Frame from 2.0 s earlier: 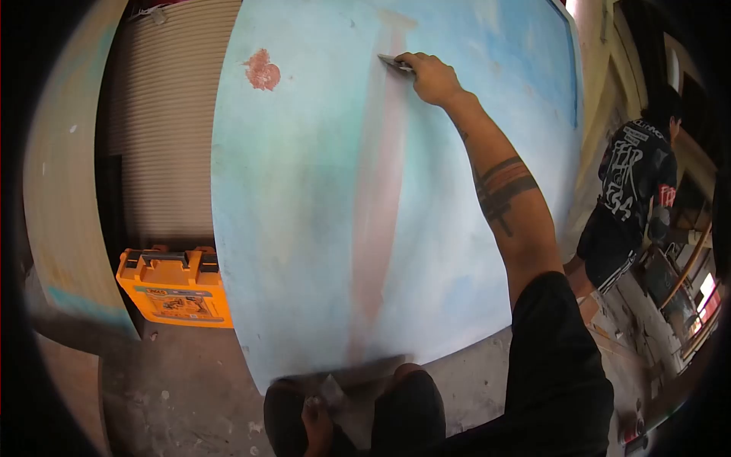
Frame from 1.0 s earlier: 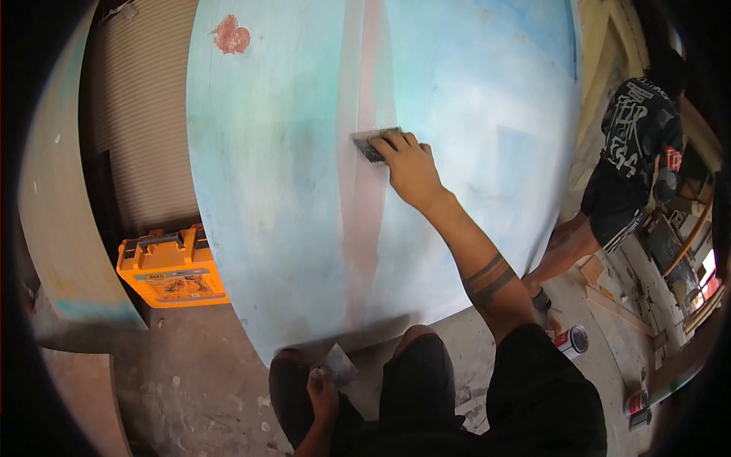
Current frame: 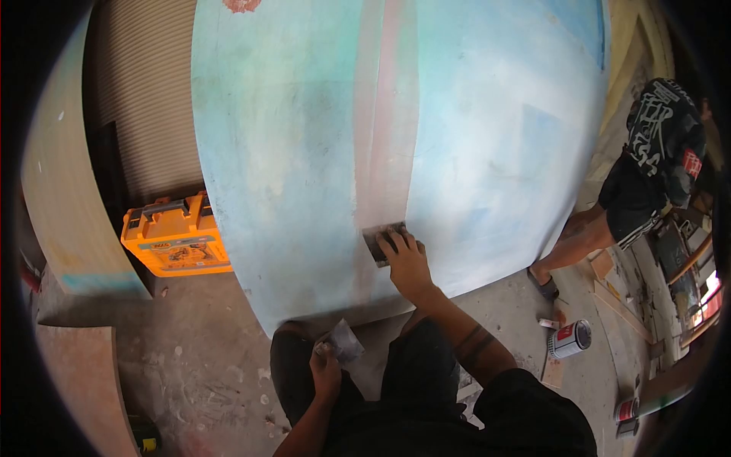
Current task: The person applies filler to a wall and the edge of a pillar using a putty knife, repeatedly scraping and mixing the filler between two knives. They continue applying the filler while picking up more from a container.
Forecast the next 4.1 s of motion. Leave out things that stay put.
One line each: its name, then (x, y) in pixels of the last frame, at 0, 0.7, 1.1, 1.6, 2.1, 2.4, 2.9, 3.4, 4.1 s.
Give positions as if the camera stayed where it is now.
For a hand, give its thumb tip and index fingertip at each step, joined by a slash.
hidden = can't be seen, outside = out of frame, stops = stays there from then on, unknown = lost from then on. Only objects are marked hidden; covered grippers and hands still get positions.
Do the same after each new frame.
metal putty knife: (383, 242) (368, 334) (412, 135) (415, 202) (378, 331) (365, 361) (337, 363) (262, 324) (249, 297)
metal putty knife: (342, 344) (349, 335) (330, 345) (348, 355) (353, 350) (329, 365) (290, 367) (302, 393) (292, 388)
left hand: (330, 347)/(331, 339) (334, 331)/(348, 325) (312, 341)/(326, 335) (336, 348)/(347, 343) (339, 348)/(350, 343) (312, 360)/(321, 350) (275, 371)/(274, 362) (285, 393)/(290, 387) (277, 387)/(281, 382)
right hand: (396, 259)/(382, 237) (384, 360)/(364, 343) (434, 160)/(420, 135) (421, 221)/(414, 195) (395, 348)/(379, 331) (381, 367)/(368, 352) (344, 361)/(343, 362) (281, 327)/(255, 324) (265, 307)/(247, 302)

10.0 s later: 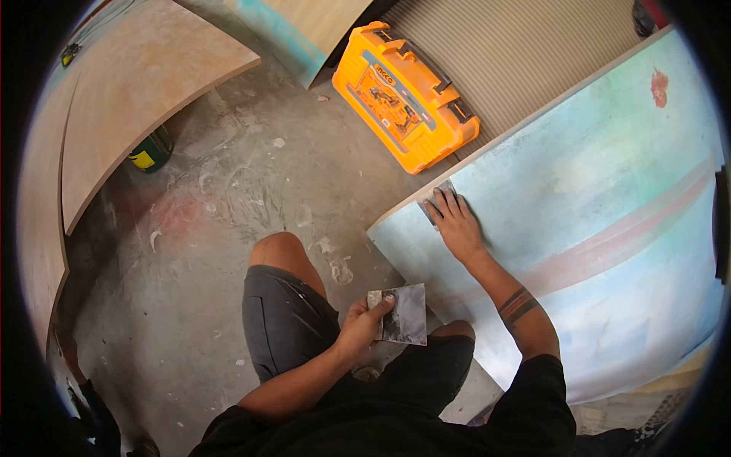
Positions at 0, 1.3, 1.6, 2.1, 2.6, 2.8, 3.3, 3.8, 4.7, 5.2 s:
metal putty knife: (437, 201) (427, 309) (435, 263) (422, 207) (389, 218) (390, 221) (413, 348) (412, 353) (460, 281) (384, 247)
metal putty knife: (399, 314) (390, 307) (366, 288) (371, 284) (371, 285) (363, 278) (397, 313) (412, 296) (400, 333) (393, 333)
left hand: (391, 299)/(395, 300) (378, 290)/(393, 288) (349, 274)/(366, 262) (358, 266)/(370, 264) (358, 266)/(369, 264) (351, 263)/(363, 258) (394, 297)/(402, 292) (407, 279)/(414, 274) (397, 319)/(400, 317) (381, 319)/(387, 318)
right hand: (437, 224)/(430, 201) (421, 333)/(412, 315) (438, 275)/(441, 257) (416, 216)/(422, 211) (382, 219)/(384, 226) (395, 229)/(397, 236) (416, 334)/(407, 337) (424, 344)/(418, 345) (461, 291)/(461, 276) (375, 265)/(372, 249)

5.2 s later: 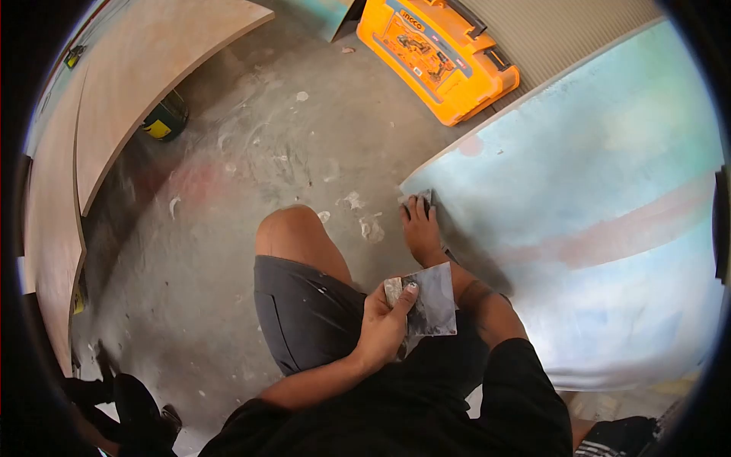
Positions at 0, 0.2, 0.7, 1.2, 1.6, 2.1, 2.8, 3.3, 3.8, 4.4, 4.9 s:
metal putty knife: (418, 202) (417, 202) (414, 198) (412, 199) (410, 190) (407, 190) (410, 189) (409, 190) (408, 189) (410, 188) (426, 211)
metal putty knife: (425, 302) (421, 300) (412, 292) (414, 294) (416, 298) (415, 299) (410, 293) (410, 294) (411, 293) (415, 296) (416, 295)
left hand: (411, 284)/(419, 283) (406, 284)/(412, 282) (399, 275)/(406, 272) (401, 277)/(409, 274) (403, 280)/(411, 278) (401, 278)/(409, 276) (396, 275)/(407, 273) (397, 276)/(407, 273) (397, 272)/(407, 270) (402, 278)/(411, 276) (403, 277)/(412, 276)
right hand: (409, 222)/(405, 205) (410, 219)/(408, 202) (408, 215)/(405, 199) (409, 221)/(403, 203) (407, 212)/(402, 193) (405, 213)/(399, 194) (409, 211)/(401, 191) (407, 212)/(401, 194) (407, 211)/(401, 192) (409, 210)/(403, 192) (424, 231)/(420, 213)

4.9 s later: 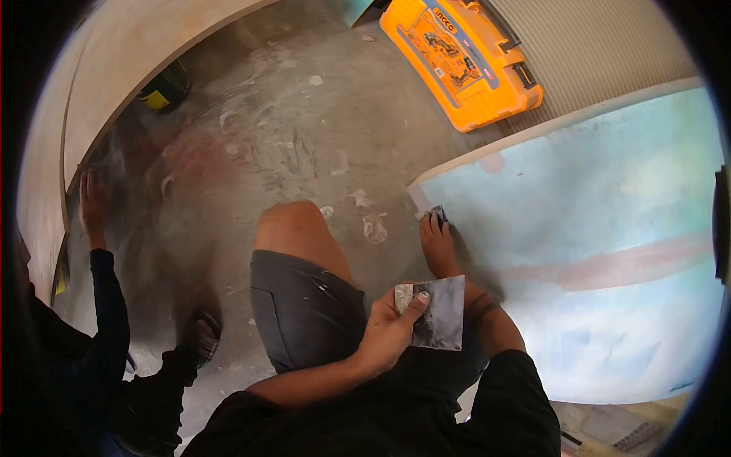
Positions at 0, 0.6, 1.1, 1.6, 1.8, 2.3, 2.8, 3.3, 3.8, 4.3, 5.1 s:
metal putty knife: (433, 217) (486, 300) (463, 233) (427, 200) (425, 203) (461, 249) (458, 278) (426, 179) (413, 183) (476, 197) (461, 394)
metal putty knife: (434, 313) (425, 304) (426, 311) (435, 319) (433, 318) (422, 301) (418, 302) (432, 336) (429, 327) (413, 278) (466, 377)
left hand: (423, 295)/(430, 293) (410, 287)/(421, 286) (407, 295)/(416, 283) (421, 300)/(431, 291) (419, 298)/(430, 288) (406, 283)/(414, 280) (405, 287)/(414, 277) (418, 318)/(430, 306) (413, 307)/(425, 297) (390, 260)/(402, 248) (470, 361)/(470, 356)
right hand: (428, 237)/(426, 218) (476, 321)/(486, 311) (457, 252)/(452, 223) (414, 214)/(416, 191) (413, 220)/(415, 199) (449, 263)/(454, 247) (463, 308)/(455, 294) (441, 183)/(424, 183) (422, 181)/(419, 182) (496, 193)/(487, 183) (475, 384)/(454, 377)

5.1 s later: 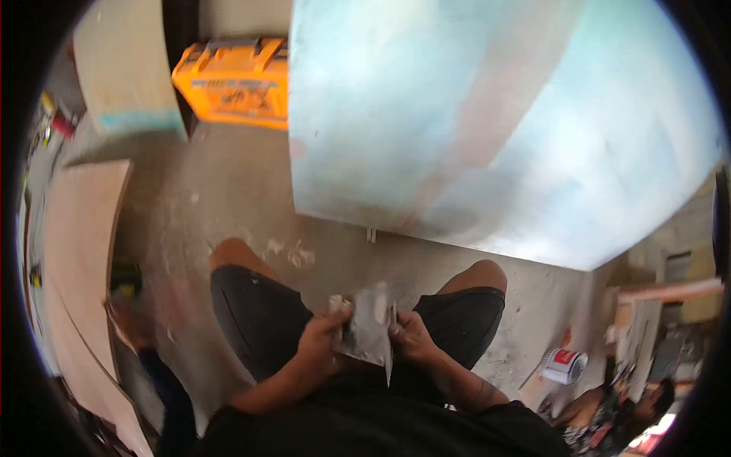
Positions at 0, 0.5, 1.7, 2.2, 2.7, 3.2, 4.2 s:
metal putty knife: (389, 340) (457, 240) (479, 291) (489, 279) (457, 280) (427, 290) (466, 271)
metal putty knife: (364, 323) (332, 255) (409, 228) (420, 254) (413, 273) (391, 262) (397, 278)
left hand: (345, 307)/(358, 301) (338, 268)/(323, 237) (392, 222)/(387, 209) (402, 247)/(401, 234) (407, 276)/(407, 265) (378, 251)/(394, 255) (404, 275)/(408, 281)
right hand: (387, 324)/(378, 327) (472, 252)/(459, 241) (487, 298)/(486, 282) (500, 280)/(500, 275) (470, 285)/(472, 274) (432, 331)/(415, 318) (484, 251)/(460, 246)

